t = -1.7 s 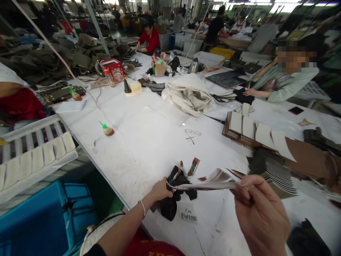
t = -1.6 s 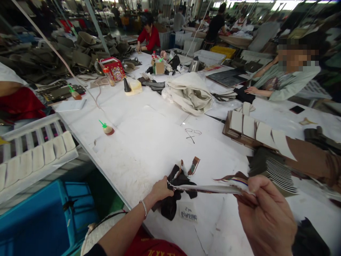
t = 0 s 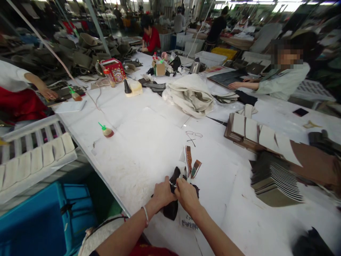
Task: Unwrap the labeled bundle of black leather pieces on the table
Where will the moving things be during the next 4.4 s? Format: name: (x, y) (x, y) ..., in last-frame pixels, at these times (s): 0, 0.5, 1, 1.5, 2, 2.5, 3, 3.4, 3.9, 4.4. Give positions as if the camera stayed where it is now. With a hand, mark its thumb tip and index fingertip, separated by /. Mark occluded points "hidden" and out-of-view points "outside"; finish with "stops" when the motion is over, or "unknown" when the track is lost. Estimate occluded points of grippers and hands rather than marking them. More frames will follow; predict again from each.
white and brown fabric tie strip: (187, 174) (187, 175) (188, 174) (188, 174) (185, 175) (183, 174) (184, 173) (183, 176) (186, 190) (168, 205)
left hand: (176, 195)/(170, 182) (172, 197)/(169, 178) (173, 194)/(169, 176) (170, 196)/(168, 175) (171, 195)/(170, 176) (168, 181)/(172, 181) (165, 178)/(170, 179) (170, 181)/(172, 180) (166, 180)/(168, 178) (157, 173)/(160, 175)
right hand: (175, 186)/(177, 187) (176, 188)/(177, 188) (175, 189)/(174, 187) (177, 182)/(178, 187) (175, 180)/(176, 183) (171, 179)/(172, 185) (173, 183)/(174, 179) (174, 192)/(177, 189) (197, 199)/(196, 200) outside/(177, 252)

